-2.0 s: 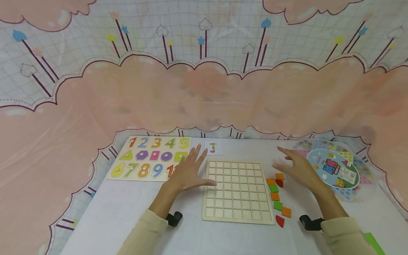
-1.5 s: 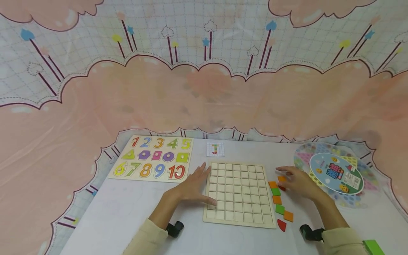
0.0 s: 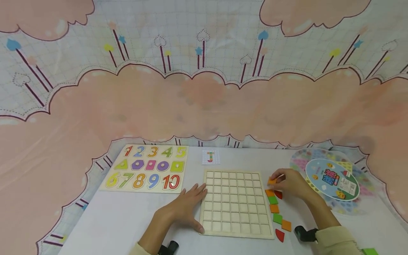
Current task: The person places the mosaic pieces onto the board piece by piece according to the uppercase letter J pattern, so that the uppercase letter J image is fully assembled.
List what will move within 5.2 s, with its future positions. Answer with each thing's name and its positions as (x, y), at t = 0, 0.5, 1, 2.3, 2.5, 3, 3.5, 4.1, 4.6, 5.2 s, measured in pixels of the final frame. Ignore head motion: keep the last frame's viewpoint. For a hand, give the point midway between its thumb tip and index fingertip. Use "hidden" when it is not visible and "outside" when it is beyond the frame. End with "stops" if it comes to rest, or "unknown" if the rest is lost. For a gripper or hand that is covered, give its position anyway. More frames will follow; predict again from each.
orange square tile: (272, 182) (252, 181) (230, 178) (225, 182) stops
right hand: (265, 184) (246, 181) (224, 181) (220, 182) (220, 183) (221, 182) (231, 174) (255, 181) (266, 195) (267, 199)

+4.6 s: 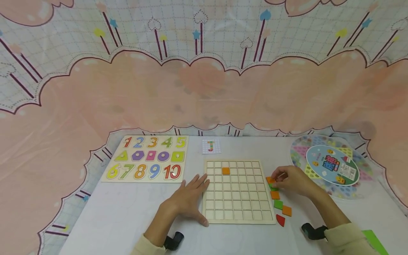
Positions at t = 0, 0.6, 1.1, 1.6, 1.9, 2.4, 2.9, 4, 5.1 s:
green square tile: (273, 188) (273, 186) (273, 188) (274, 187) (274, 187) (268, 173) (254, 166) (234, 170) (234, 170)
right hand: (267, 184) (267, 187) (267, 190) (268, 190) (268, 190) (261, 174) (245, 168) (228, 171) (228, 170)

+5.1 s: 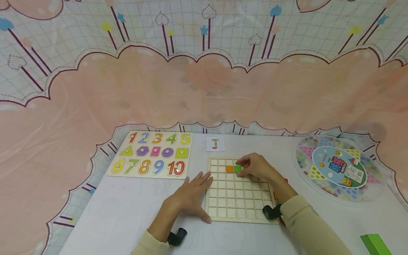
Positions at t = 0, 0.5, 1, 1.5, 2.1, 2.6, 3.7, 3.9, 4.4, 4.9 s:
orange square tile: (272, 171) (272, 171) (272, 171) (272, 171) (272, 171) (272, 165) (248, 167) (246, 168) stops
right hand: (232, 169) (242, 161) (260, 163) (264, 168) (265, 171) (265, 166) (241, 167) stops

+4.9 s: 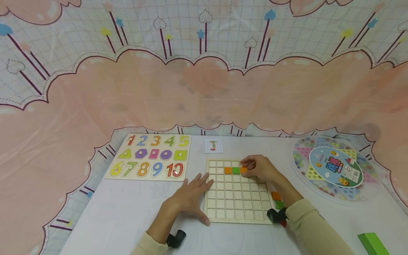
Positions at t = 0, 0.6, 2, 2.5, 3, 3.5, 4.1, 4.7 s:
orange square tile: (276, 196) (276, 196) (276, 196) (276, 196) (276, 196) (278, 195) (277, 189) (265, 182)
right hand: (237, 169) (236, 168) (270, 177) (270, 190) (270, 195) (272, 197) (271, 189) (259, 182)

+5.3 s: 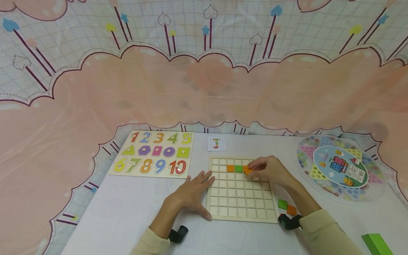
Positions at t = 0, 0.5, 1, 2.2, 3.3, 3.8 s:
orange square tile: (249, 171) (240, 172) (239, 176) stops
right hand: (243, 171) (235, 173) (234, 176) (234, 178) (263, 173) (281, 184)

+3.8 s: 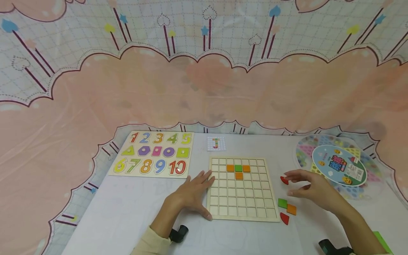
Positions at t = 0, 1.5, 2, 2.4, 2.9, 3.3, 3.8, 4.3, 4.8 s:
green square tile: (282, 203) (282, 206) (284, 205) (283, 198) (275, 191) (260, 184) (242, 182) stops
right hand: (280, 183) (275, 206) (276, 205) (276, 199) (268, 191) (253, 184) (237, 182) (235, 184) (234, 185)

